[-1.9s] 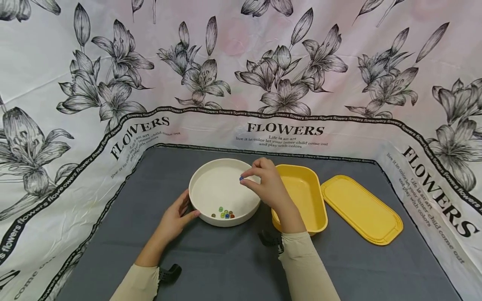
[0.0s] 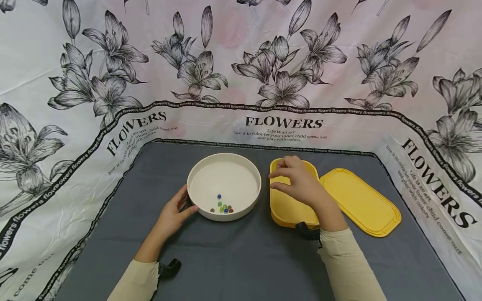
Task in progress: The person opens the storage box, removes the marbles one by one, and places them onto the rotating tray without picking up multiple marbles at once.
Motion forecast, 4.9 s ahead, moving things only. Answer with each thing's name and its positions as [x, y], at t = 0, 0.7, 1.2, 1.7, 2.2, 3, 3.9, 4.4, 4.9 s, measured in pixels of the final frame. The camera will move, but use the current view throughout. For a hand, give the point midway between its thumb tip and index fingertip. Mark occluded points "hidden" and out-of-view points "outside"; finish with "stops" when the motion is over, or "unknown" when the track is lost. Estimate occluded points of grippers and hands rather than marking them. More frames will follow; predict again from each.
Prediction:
clear brownish glass marble: hidden hidden hidden hidden hidden hidden [290, 201] [271, 188] [248, 174]
right hand: [274, 184] [303, 206] [306, 216] [297, 220] [286, 219] [285, 217] [290, 200] [275, 185] [253, 173]

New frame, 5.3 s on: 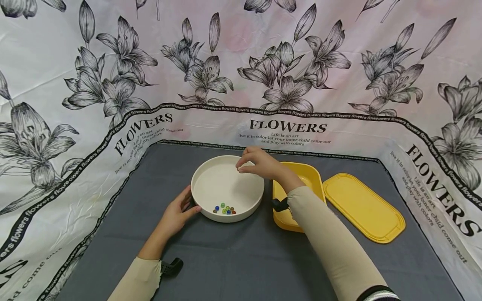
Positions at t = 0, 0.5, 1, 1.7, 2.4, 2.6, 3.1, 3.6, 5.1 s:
clear brownish glass marble: [238, 169] [222, 203] stops
clear brownish glass marble: hidden hidden hidden hidden hidden hidden hidden [284, 213] [266, 174]
right hand: [242, 170] [237, 167] [265, 174] [290, 212] [289, 222] [289, 222] [289, 223] [288, 216] [270, 177]

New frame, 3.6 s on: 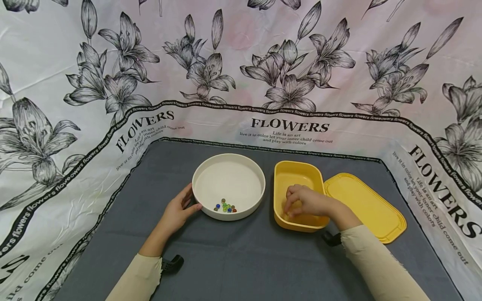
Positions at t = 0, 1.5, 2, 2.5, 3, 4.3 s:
clear brownish glass marble: [285, 212] [268, 174] [256, 166] [245, 160] [234, 161] [231, 187]
right hand: [289, 215] [271, 176] [259, 168] [247, 161] [238, 161] [259, 163]

